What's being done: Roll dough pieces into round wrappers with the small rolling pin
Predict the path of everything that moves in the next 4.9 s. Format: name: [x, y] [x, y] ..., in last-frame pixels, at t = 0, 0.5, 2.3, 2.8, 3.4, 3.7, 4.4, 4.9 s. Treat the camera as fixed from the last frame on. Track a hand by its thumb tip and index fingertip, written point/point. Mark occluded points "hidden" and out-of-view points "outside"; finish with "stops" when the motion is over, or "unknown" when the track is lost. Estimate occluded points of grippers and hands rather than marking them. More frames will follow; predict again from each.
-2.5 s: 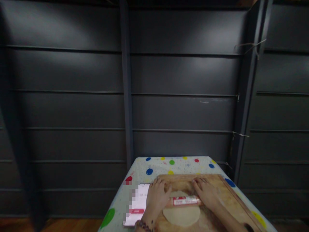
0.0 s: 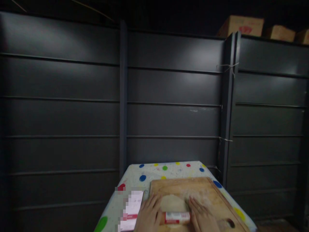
wooden rolling pin with red label: [174, 218] [173, 198] [175, 210] [172, 201] [172, 198] [172, 206] [179, 191] [177, 191]
left hand: [158, 210]/[162, 198] [158, 183]/[158, 178] [173, 215]/[169, 203] [168, 191]/[169, 189] [167, 189]/[168, 189] [169, 210]/[175, 191] outside/[173, 211] [168, 227]/[173, 204]
right hand: [192, 215]/[186, 203] [183, 185]/[179, 180] [184, 191]/[179, 187] [179, 180]/[178, 179] [181, 181]/[179, 183] [185, 216]/[178, 199] [191, 202]/[188, 195] [191, 203]/[188, 195]

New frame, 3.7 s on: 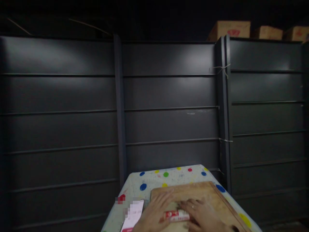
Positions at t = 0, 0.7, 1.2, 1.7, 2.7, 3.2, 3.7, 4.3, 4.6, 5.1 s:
wooden rolling pin with red label: [173, 216] [180, 199] [178, 199] [180, 198] [177, 206] [177, 210] [177, 211] [177, 218] [176, 217] [175, 207]
flat round dough wrapper: [172, 217] [175, 221] [174, 220] [176, 217] [177, 211] stops
left hand: [170, 221]/[175, 200] outside/[174, 222] outside/[174, 214] [178, 225]/[180, 207] [168, 195]/[168, 189] [171, 200]/[171, 189] [166, 189]/[164, 185] [164, 206]/[169, 197] [165, 203]/[166, 193] [167, 188]/[167, 178]
right hand: [187, 227]/[179, 208] [193, 211]/[189, 203] [192, 211]/[189, 203] [193, 211]/[190, 202] [195, 192]/[193, 187] [197, 197]/[192, 193] [196, 200]/[191, 195] [193, 212]/[186, 201] [192, 210]/[187, 198] [189, 196]/[188, 186]

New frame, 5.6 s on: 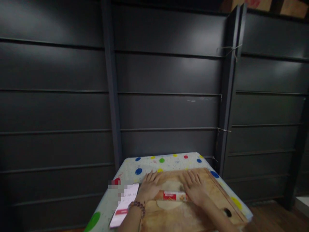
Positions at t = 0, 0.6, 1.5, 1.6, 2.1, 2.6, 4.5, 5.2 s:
left hand: [161, 185]/[164, 177] [159, 180]/[160, 170] [155, 186]/[159, 177] [154, 189]/[160, 179] [154, 189]/[159, 178] [156, 178]/[156, 168] [158, 181]/[159, 176] [154, 184]/[158, 173]
right hand: [185, 186]/[181, 177] [184, 183]/[181, 174] [186, 187]/[180, 179] [187, 190]/[181, 183] [185, 190]/[180, 181] [181, 179]/[177, 172] [179, 180]/[176, 174] [164, 176]/[163, 171]

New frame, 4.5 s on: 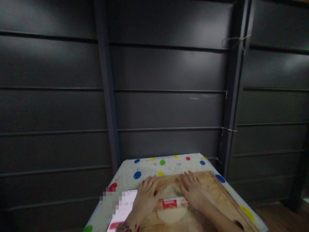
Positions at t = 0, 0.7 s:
flat round dough wrapper: [171, 204] [168, 209]
right hand: [181, 186]/[178, 180] [165, 183]/[164, 176]

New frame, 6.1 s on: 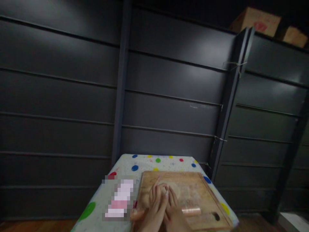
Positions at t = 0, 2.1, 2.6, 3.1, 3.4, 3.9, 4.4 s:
wooden rolling pin with red label: [166, 213] hidden hidden hidden [190, 178] [165, 189] [164, 190]
flat round dough wrapper: [165, 197] [176, 189] [169, 193] [166, 196] [166, 196] [165, 199] [166, 200]
left hand: [162, 196]/[162, 186] [172, 170]/[170, 178] [158, 186]/[157, 180] [159, 181]/[158, 173] [148, 174]/[151, 165] [158, 182]/[157, 174] [158, 184]/[160, 177]

